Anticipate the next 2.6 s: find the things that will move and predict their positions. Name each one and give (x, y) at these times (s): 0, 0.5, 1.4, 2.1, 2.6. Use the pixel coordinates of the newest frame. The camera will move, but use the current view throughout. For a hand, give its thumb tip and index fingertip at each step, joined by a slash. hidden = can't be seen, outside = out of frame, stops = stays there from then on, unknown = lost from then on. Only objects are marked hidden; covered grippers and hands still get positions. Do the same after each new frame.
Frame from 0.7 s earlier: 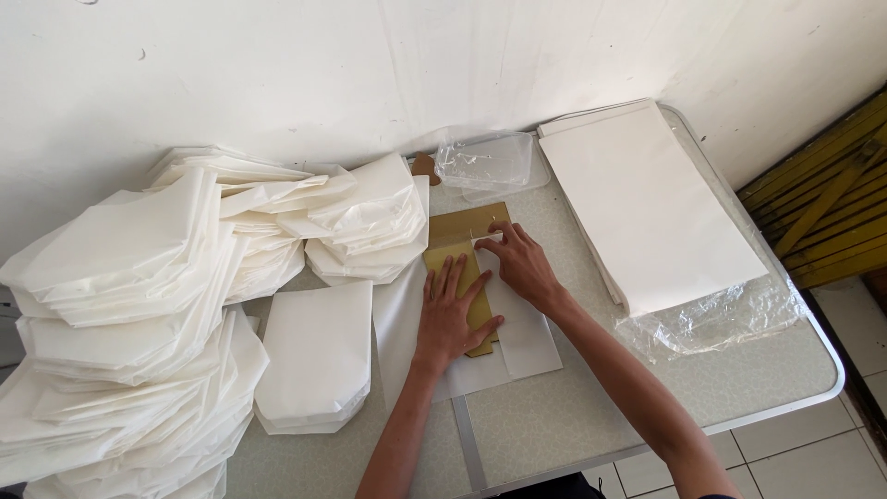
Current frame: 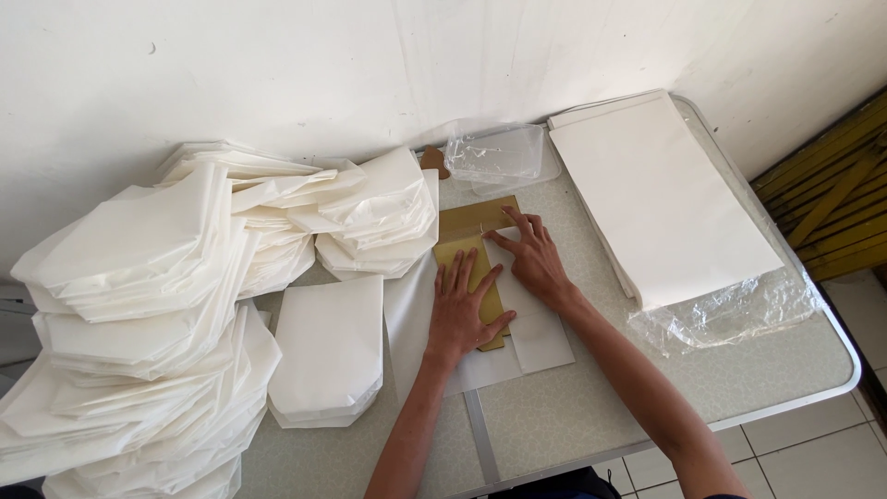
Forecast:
right hand: (527, 249)/(488, 237) (528, 250)/(486, 235) (522, 226)/(508, 206) (500, 182)/(496, 176) (499, 186)/(504, 179)

